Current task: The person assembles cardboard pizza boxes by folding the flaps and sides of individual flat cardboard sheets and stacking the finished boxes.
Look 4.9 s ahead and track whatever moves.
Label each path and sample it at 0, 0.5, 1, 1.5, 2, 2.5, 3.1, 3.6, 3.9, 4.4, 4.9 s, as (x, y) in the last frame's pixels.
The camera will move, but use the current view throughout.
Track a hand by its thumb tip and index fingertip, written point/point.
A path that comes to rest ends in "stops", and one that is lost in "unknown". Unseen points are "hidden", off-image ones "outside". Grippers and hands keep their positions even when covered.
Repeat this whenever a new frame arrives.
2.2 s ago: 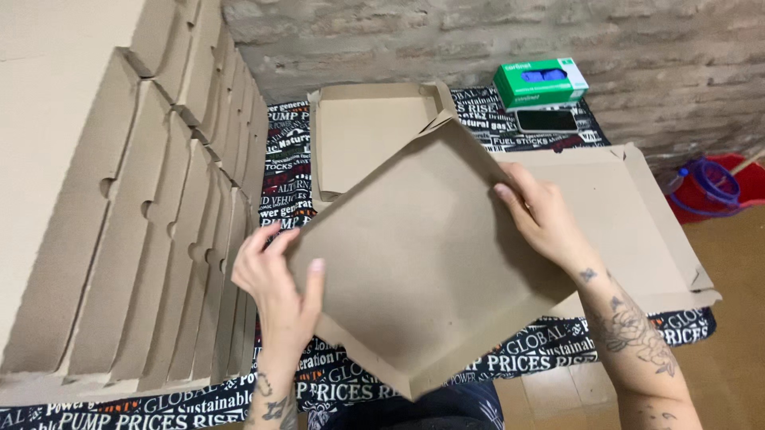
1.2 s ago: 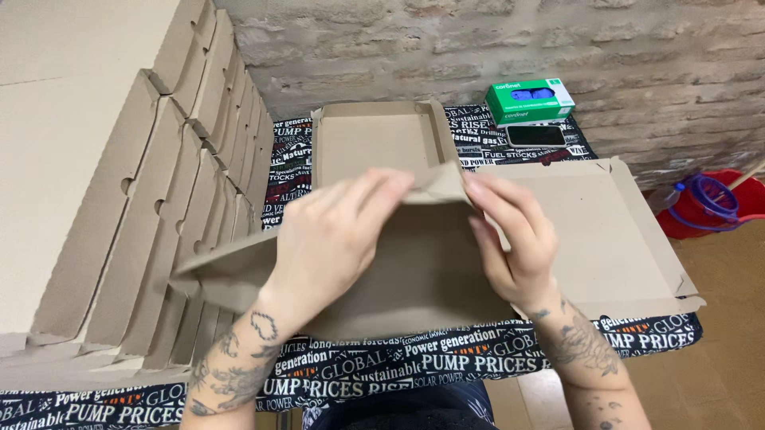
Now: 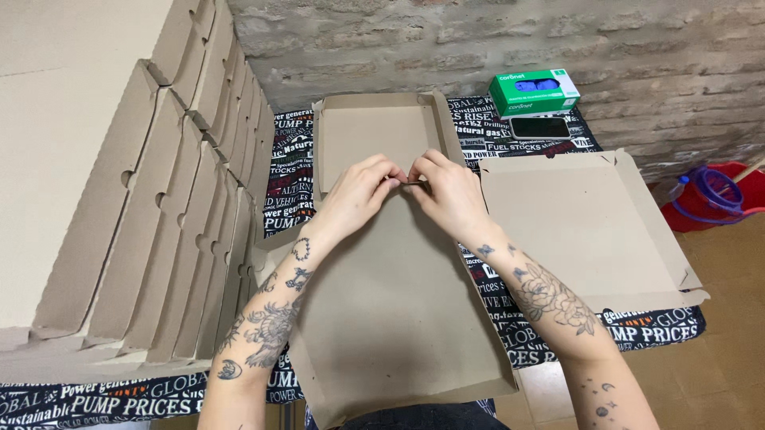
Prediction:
notched cardboard pizza box lid: (382, 305) (381, 310) (388, 315) (385, 312) (367, 294) (417, 222) (388, 238) (446, 225) (438, 251) (413, 246) (485, 252)
left hand: (397, 180)/(399, 182) (400, 190)/(403, 188) (408, 203)/(405, 201) (400, 201)/(401, 197) (384, 161)/(382, 176) (276, 141)/(291, 156) (292, 291)/(267, 261) (331, 316)/(307, 266) (404, 296)/(411, 235) (393, 293)/(404, 286) (419, 309)/(416, 293)
right hand: (414, 188)/(414, 181) (414, 195)/(415, 181) (440, 212)/(426, 192) (447, 192)/(423, 189) (451, 229)/(445, 212) (547, 217)/(594, 180) (543, 221)/(543, 190) (433, 93)/(418, 92) (388, 214)/(364, 217) (466, 316)/(448, 273) (470, 302)/(449, 282)

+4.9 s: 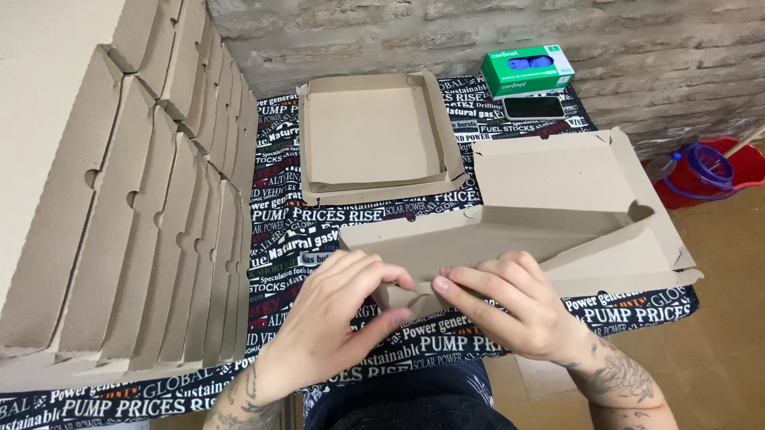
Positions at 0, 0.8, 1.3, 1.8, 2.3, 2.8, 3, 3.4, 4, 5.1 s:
notched cardboard pizza box lid: (478, 248) (457, 242) (469, 252) (469, 218) (391, 250) (469, 239) (487, 225) (490, 216) (474, 243) (394, 245)
left hand: (410, 310)/(407, 293) (400, 293)/(397, 300) (389, 319)/(381, 293) (307, 331)/(290, 292) (389, 362)/(384, 339) (397, 319)/(395, 308) (399, 315)/(390, 303) (401, 310)/(403, 311) (390, 302)/(391, 312) (363, 352)/(412, 322)
right hand: (463, 301)/(441, 281) (450, 292)/(424, 273) (473, 289)/(476, 274) (579, 182)/(625, 134) (429, 314)/(413, 301) (457, 319)/(474, 325) (448, 315)/(450, 307) (460, 319)/(452, 298) (448, 311)/(436, 291) (468, 314)/(473, 314)

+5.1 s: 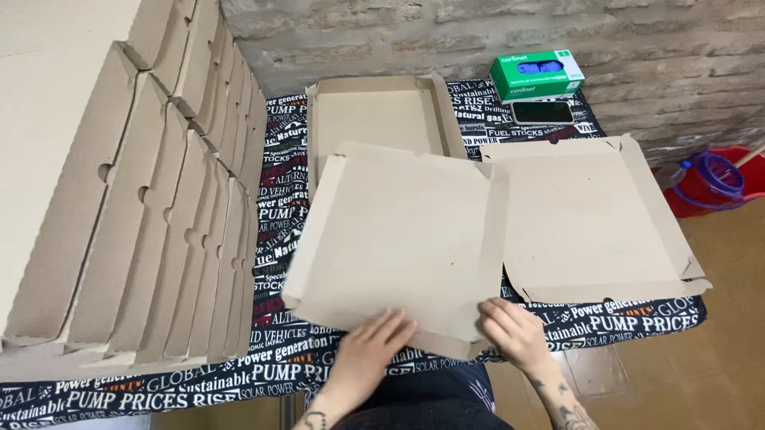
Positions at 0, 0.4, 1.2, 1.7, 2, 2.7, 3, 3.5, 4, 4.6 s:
notched cardboard pizza box lid: (400, 245) (403, 246) (400, 254) (394, 284) (393, 291) (392, 287) (390, 300) (391, 303) (389, 303) (395, 302)
left hand: (366, 352)/(416, 323) (418, 335)/(436, 316) (355, 300)/(337, 279) (316, 332)/(316, 290) (351, 292)/(352, 258) (349, 248)/(337, 223) (318, 269)/(332, 247) (382, 247)/(379, 214) (339, 252)/(315, 224) (343, 351)/(328, 311)
right hand: (473, 317)/(478, 317) (488, 331)/(452, 299) (449, 317)/(467, 278) (479, 321)/(474, 295) (407, 293)/(402, 261) (426, 239)/(436, 215) (444, 258)/(443, 241) (382, 233)/(386, 209) (419, 234)/(438, 202) (445, 255)/(466, 221)

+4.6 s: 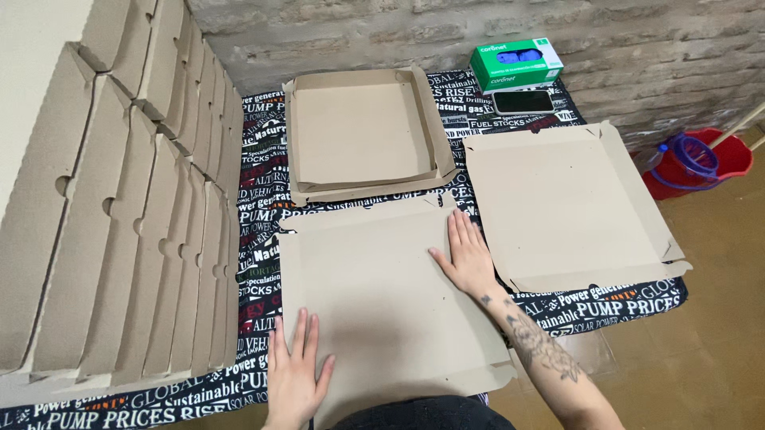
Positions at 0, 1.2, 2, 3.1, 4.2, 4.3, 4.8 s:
notched cardboard pizza box lid: (382, 305) (575, 182) (569, 203) (544, 203) stops
cardboard pizza box tray: (361, 130) (361, 130) (362, 130) (438, 231) (424, 237) (424, 239) (387, 246)
left hand: (332, 356)/(315, 316) (480, 221)/(476, 199) (356, 184)/(358, 184) (354, 286)/(364, 281) (362, 305)/(357, 313) (358, 304)/(357, 312) (239, 293)/(245, 298)
right hand: (431, 252)/(451, 217) (646, 288)/(656, 283) (617, 280)/(686, 272) (407, 274)/(391, 269) (403, 287)/(384, 278) (400, 290)/(383, 277) (491, 259)/(530, 220)

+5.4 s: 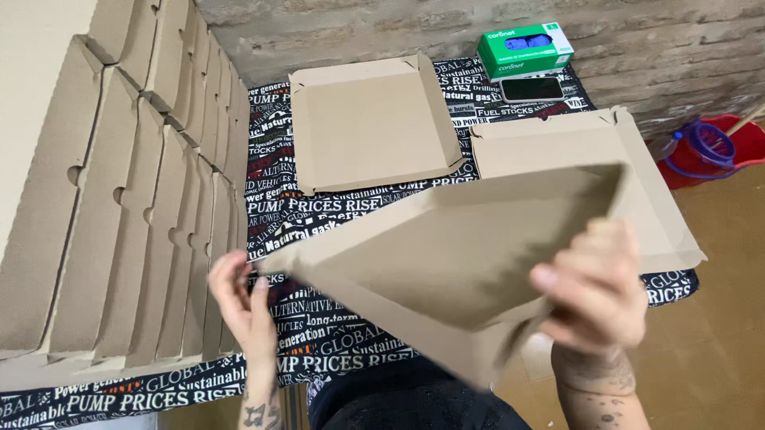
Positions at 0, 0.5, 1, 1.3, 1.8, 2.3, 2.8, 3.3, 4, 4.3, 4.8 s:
cardboard pizza box tray: (460, 263) (465, 242) (458, 235) (459, 236) (454, 236) (447, 242) (444, 245) (422, 253) (465, 253) (452, 242) (446, 239)
left hand: (255, 278)/(243, 263) (374, 291)/(388, 282) (369, 295)/(362, 298) (367, 295)/(375, 298) (373, 297)/(373, 310) (372, 314)/(378, 316) (348, 308)/(363, 291) (249, 303)/(254, 319) (371, 315)/(381, 304) (377, 316)/(368, 311) (372, 314)/(378, 322)
right hand: (525, 311)/(533, 266) (425, 283)/(418, 266) (412, 283)/(397, 268) (411, 286)/(397, 270) (406, 298)/(396, 294) (409, 305)/(395, 291) (416, 309)/(409, 283) (532, 263)/(512, 228) (427, 295)/(410, 286) (420, 295)/(400, 278) (413, 297)/(391, 281)

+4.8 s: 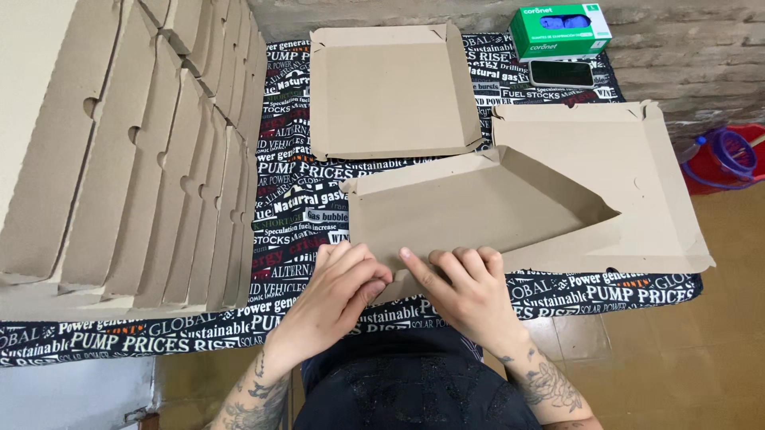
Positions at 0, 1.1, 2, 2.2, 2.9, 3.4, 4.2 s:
cardboard pizza box tray: (464, 215) (426, 217) (472, 224) (465, 214) (457, 215) (393, 227) (394, 215)
left hand: (382, 281)/(386, 291) (281, 269)/(289, 276) (401, 311)/(424, 291) (402, 301)/(402, 283) (371, 270)/(377, 278) (306, 314)/(286, 339) (319, 282)/(297, 272)
right hand: (423, 270)/(404, 252) (527, 234)/(560, 185) (436, 287)/(435, 274) (424, 282)/(422, 262) (420, 266)/(426, 251) (509, 280)/(515, 280) (471, 301)/(470, 292)

